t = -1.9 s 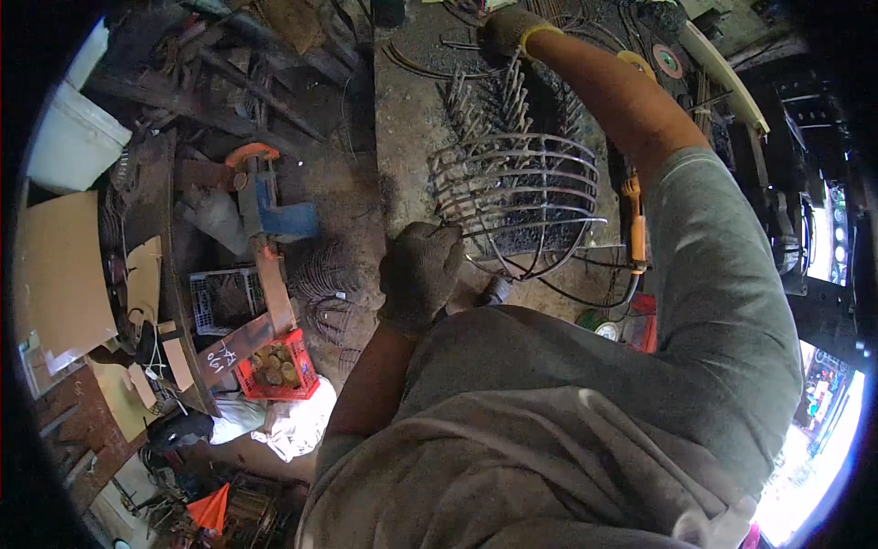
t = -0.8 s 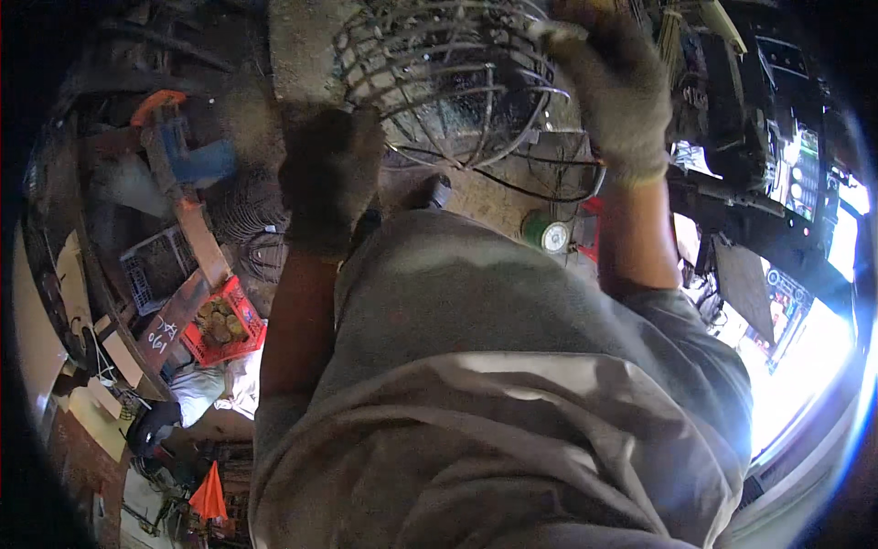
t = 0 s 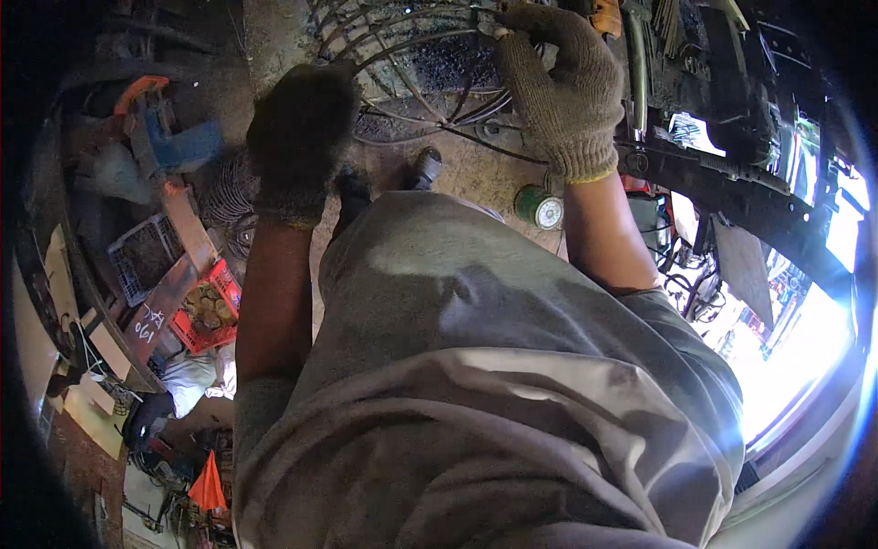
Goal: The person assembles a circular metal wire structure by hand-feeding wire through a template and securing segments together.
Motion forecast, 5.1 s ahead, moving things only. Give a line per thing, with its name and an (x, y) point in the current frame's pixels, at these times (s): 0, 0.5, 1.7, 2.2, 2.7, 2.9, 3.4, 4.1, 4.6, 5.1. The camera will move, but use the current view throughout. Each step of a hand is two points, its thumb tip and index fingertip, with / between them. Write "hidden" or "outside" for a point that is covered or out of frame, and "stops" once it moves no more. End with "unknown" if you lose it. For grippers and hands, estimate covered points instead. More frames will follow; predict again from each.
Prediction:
curved metal rod: (423, 40) (425, 39) (425, 43) (424, 44) (418, 45) (422, 44) (460, 32) (450, 20) (457, 11) (440, 21)
small white chalk piece: (499, 32) (501, 32) (493, 35) (496, 37) (483, 32) (482, 43) hidden hidden hidden hidden
left hand: (336, 97)/(331, 76) (352, 90)/(337, 82) (343, 91)/(332, 85) (347, 92)/(335, 76) (344, 93)/(332, 82) (344, 95)/(335, 77) (347, 86)/(339, 67) (321, 90)/(319, 74) (345, 40)/(332, 10) (292, 56)/(281, 32)
right hand: (526, 32)/(520, 14) (529, 34)/(524, 16) (520, 38)/(524, 25) (524, 38)/(523, 28) (517, 37)/(516, 25) (518, 42)/(514, 26) (629, 47)/(640, 41) (531, 63)/(537, 42) (508, 67)/(509, 57) (501, 100)/(505, 82)

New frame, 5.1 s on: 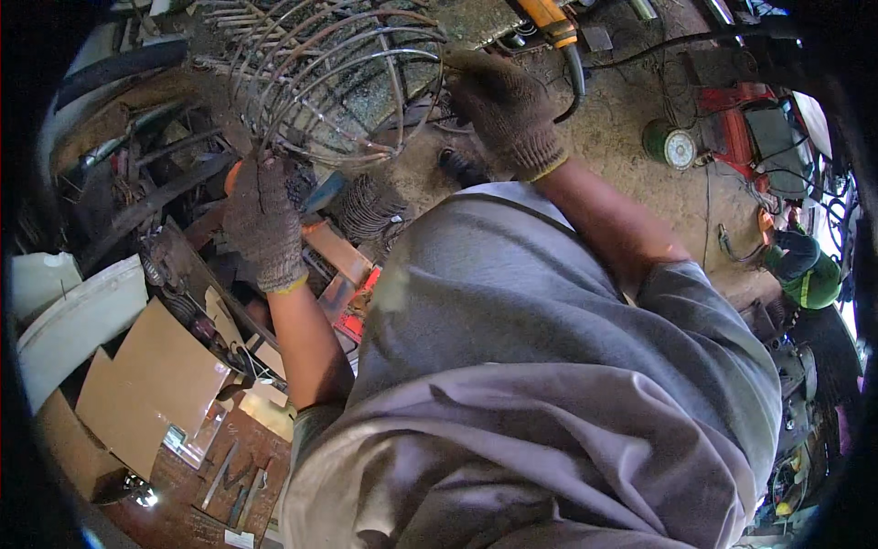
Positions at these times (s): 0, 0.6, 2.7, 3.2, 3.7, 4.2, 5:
curved metal rod: (343, 66) (341, 68) (346, 75) (345, 75) (350, 80) stops
left hand: (272, 164)/(258, 151) (277, 160)/(263, 151) (281, 170)/(271, 152) (283, 167)/(269, 151) (291, 162)/(270, 146) stops
right hand: (452, 87)/(448, 64) (443, 69)/(447, 53) (445, 70)/(446, 54) (452, 67)/(451, 53) (455, 67)/(456, 52) (466, 63)/(471, 51) (461, 62)/(465, 52)

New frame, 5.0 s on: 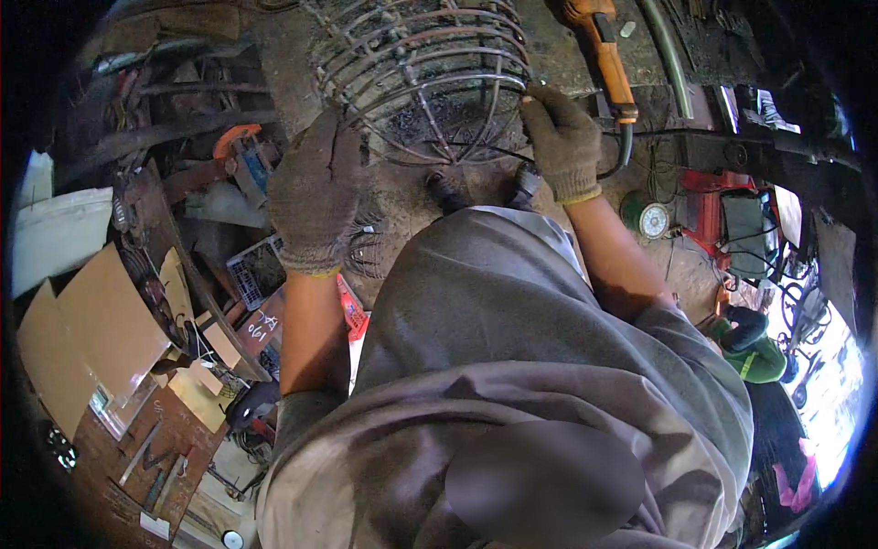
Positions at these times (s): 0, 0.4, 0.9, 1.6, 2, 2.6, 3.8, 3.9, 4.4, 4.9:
curved metal rod: (432, 82) (429, 79) (423, 71) (427, 71) (432, 75) (430, 77) (434, 77) (434, 78) (438, 70) (431, 64)
left hand: (351, 134)/(336, 114) (341, 137)/(333, 114) (329, 145)/(329, 125) (339, 137)/(329, 115) (341, 138)/(330, 112) (348, 132)/(333, 99) (344, 131)/(328, 108) (344, 133)/(328, 112) (358, 142)/(345, 121) (359, 142)/(340, 126)
right hand: (527, 103)/(529, 94) (524, 106)/(524, 92) (520, 107)/(522, 92) (518, 104)/(521, 87) (523, 103)/(525, 88) (524, 102)/(525, 87) (521, 109)/(524, 94) (523, 109)/(527, 95) (537, 90)/(538, 77) (534, 82)/(536, 71)

